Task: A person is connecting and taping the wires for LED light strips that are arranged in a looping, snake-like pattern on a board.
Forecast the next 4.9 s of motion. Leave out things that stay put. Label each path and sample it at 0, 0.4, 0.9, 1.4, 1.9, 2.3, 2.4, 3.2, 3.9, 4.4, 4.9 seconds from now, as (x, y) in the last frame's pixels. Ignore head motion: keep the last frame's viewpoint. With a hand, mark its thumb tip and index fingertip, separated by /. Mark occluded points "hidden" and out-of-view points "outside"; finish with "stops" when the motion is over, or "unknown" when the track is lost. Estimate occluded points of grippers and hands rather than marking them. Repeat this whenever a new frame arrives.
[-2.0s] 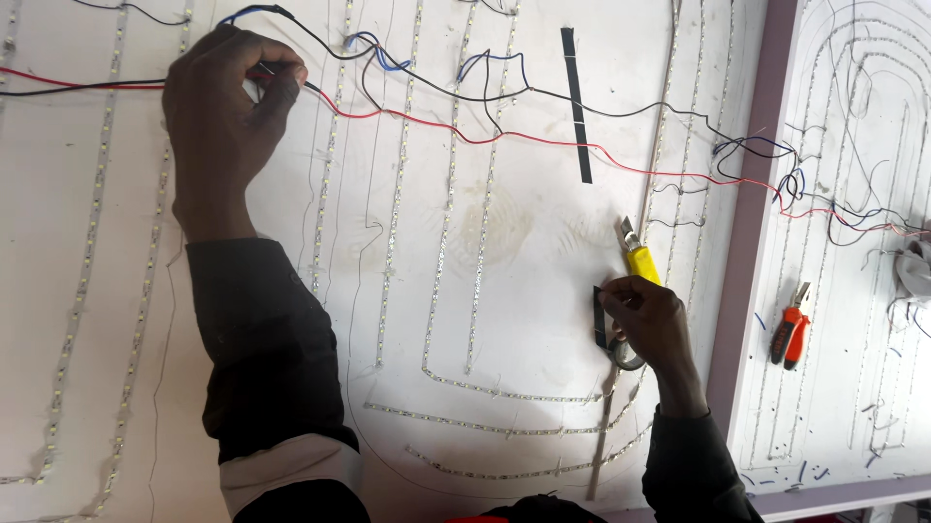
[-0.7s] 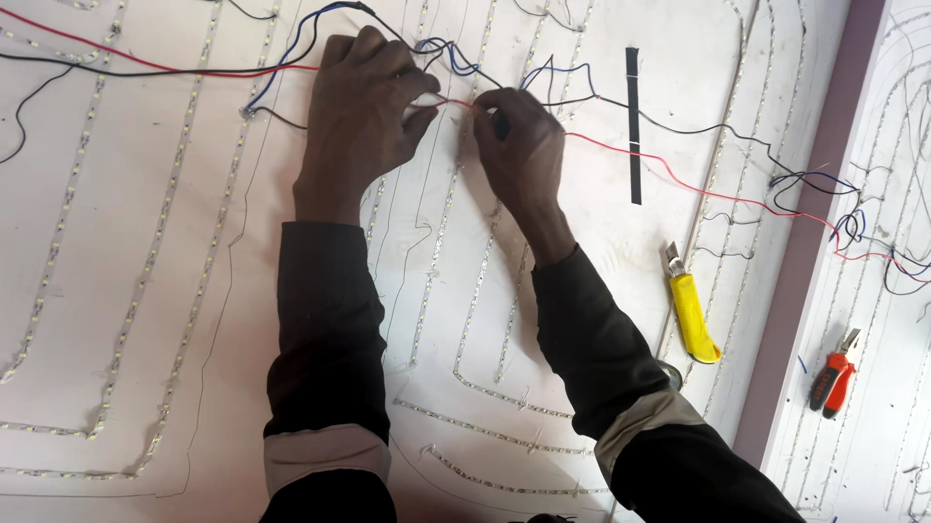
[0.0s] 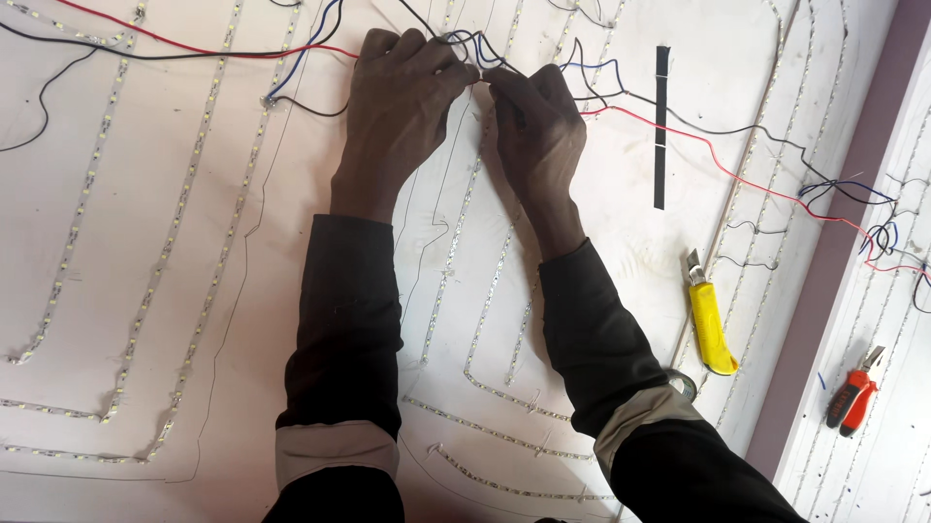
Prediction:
short piece of black tape: hidden hidden (477, 123) (474, 111) (474, 107) (492, 81) (484, 75) (483, 70) (482, 91) (483, 74) (478, 90)
long red wire: (483, 81) (473, 87) (483, 79) (498, 85) (501, 84) (508, 90) (510, 89) (512, 93) (503, 90) (476, 84) (499, 86)
left hand: (445, 76)/(470, 77) (434, 80)/(464, 83) (447, 66)/(470, 63) (449, 73)/(465, 70) (463, 69)/(471, 80) (458, 76)/(478, 83) (454, 81)/(471, 73) (454, 81)/(460, 78) (469, 84)/(465, 86) (457, 75)/(472, 86) (446, 72)/(450, 85)
right hand: (504, 82)/(490, 77) (498, 78)/(485, 83) (483, 106)/(507, 51) (480, 114)/(535, 22) (480, 109)/(531, 19) (499, 81)/(527, 24) (507, 90)/(536, 37) (489, 87)/(486, 83) (493, 92)/(493, 99) (489, 76)/(512, 54) (484, 108)/(496, 84)

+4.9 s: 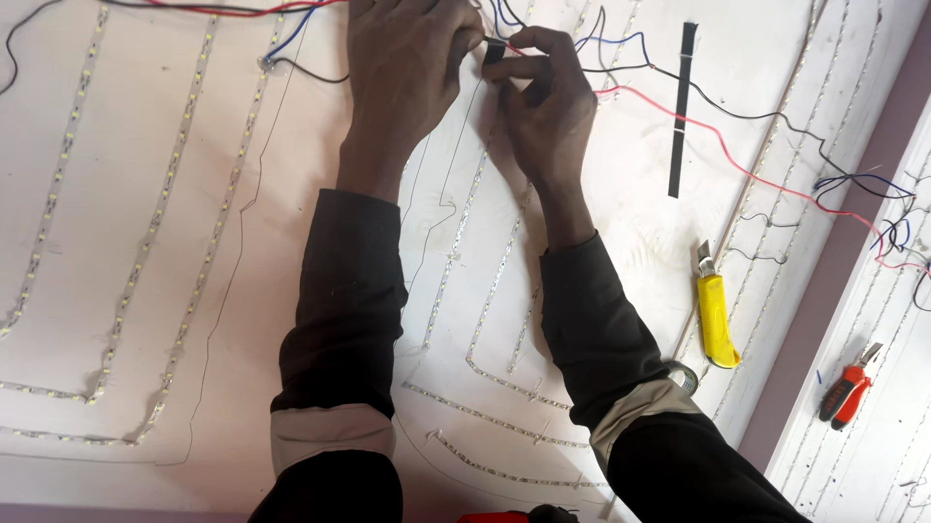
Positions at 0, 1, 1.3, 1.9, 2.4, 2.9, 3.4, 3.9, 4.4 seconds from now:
short piece of black tape: (495, 54) (504, 34) (504, 34) (495, 28) (495, 37) (502, 28) (488, 51) (492, 43) (496, 31)
long red wire: (518, 51) (530, 62) (532, 67) (522, 57) (522, 64) (525, 57) (510, 69) (489, 43) (486, 36)
left hand: (460, 33)/(465, 47) (470, 26)/(477, 45) (473, 29)/(478, 43) (477, 28)/(479, 18) (475, 29)/(479, 21) (478, 39)/(477, 36) (475, 35)/(472, 29) (477, 33)/(476, 30) (472, 23)/(477, 26)
right hand: (500, 75)/(515, 48) (499, 54)/(504, 32) (497, 58)/(507, 41) (493, 46)/(497, 32) (495, 47)/(497, 36) (499, 31)/(503, 30) (493, 66)/(491, 55) (495, 56)/(497, 49) (493, 42)/(493, 34)

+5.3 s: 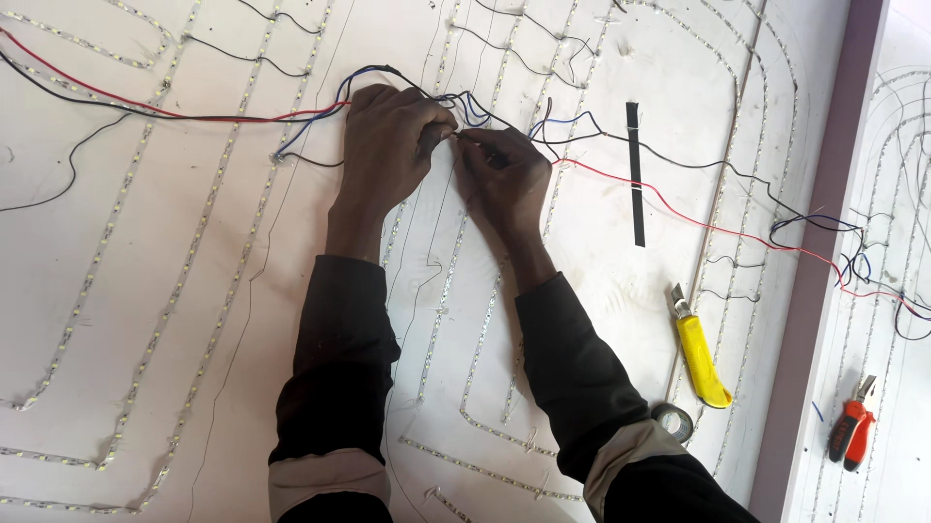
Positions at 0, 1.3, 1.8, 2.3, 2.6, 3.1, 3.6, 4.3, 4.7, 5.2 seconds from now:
short piece of black tape: (461, 135) (466, 135) (468, 137) (466, 135) (465, 140) (464, 145) stops
long red wire: (474, 142) (482, 145) (478, 146) (477, 145) (478, 147) (486, 160) stops
left hand: (443, 123)/(449, 126) (450, 129)/(454, 121) (456, 137)/(455, 127) (455, 139)/(451, 133) (450, 145)/(450, 133) (455, 145)/(454, 132) (449, 151)/(450, 145) stops
right hand: (468, 144)/(465, 137) (463, 142)/(463, 132) (466, 143)/(464, 133) (467, 144)/(463, 134) (470, 147)/(463, 138) (548, 228)/(548, 218) (621, 260)/(621, 250) (597, 261)/(593, 253) (569, 258)/(566, 254) (566, 259)/(563, 253)

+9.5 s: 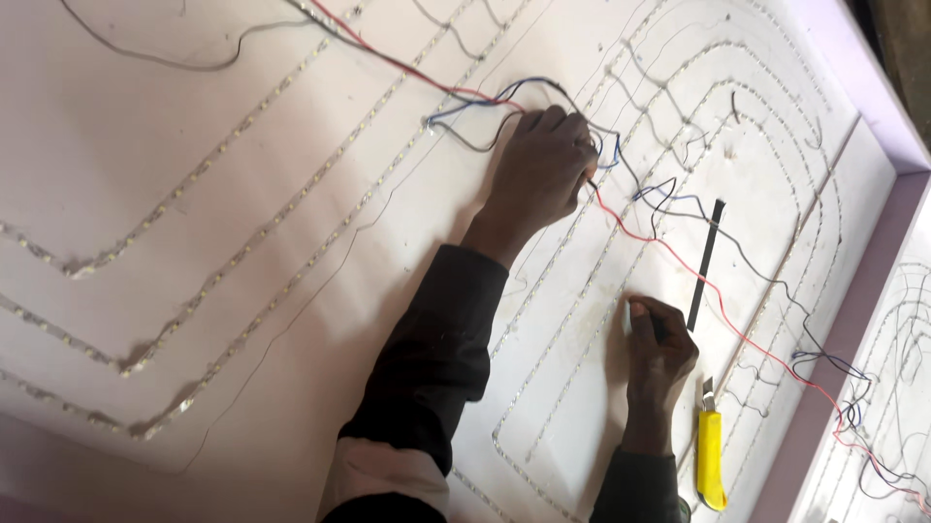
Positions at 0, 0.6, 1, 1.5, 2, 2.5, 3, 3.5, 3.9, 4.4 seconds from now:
left hand: (582, 175)/(583, 175) (574, 173)/(582, 184) (578, 170)/(585, 181) (573, 167)/(583, 176) (570, 166)/(583, 179) (573, 166)/(584, 175) (577, 176)/(600, 149) (623, 163)/(609, 143) (608, 168)/(614, 135) (601, 166)/(608, 134)
right hand: (633, 304)/(636, 301) (638, 311)/(639, 303) (639, 307)/(641, 300) (638, 307)/(636, 298) (638, 308)/(635, 299) (637, 307)/(636, 298) (637, 307)/(634, 299) (641, 311)/(638, 301) (698, 346)/(701, 342) (705, 351)/(704, 342)

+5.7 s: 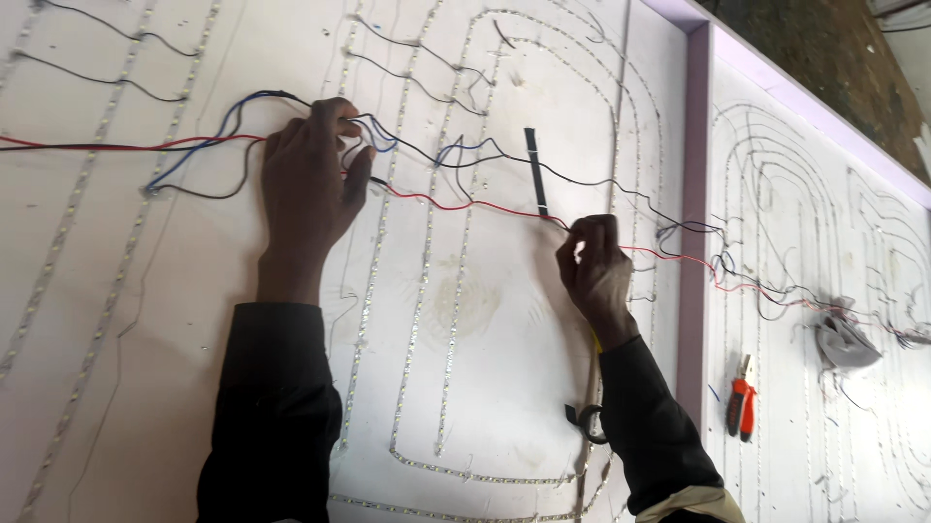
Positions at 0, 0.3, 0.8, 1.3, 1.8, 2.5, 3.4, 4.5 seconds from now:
short piece of black tape: (560, 225) (563, 247) (463, 210) (416, 163) (422, 142) (379, 127) (399, 154) (384, 160)
long black wire with blue leads: (359, 118) (357, 118) (355, 127) (383, 121) (397, 134) (373, 123) (375, 146) (366, 132)
left hand: (365, 152)/(352, 120) (365, 146)/(350, 122) (349, 136)/(340, 119) (362, 119)/(367, 114) (367, 146)/(379, 134) (374, 140)/(381, 137) (360, 151)/(375, 138) (352, 134)/(362, 114)
right hand: (579, 236)/(574, 234) (581, 215)/(576, 219) (465, 183)/(460, 187) (413, 143)/(408, 143) (417, 127)/(416, 125) (373, 118)/(366, 117) (415, 96)/(393, 96) (376, 144)/(374, 146)

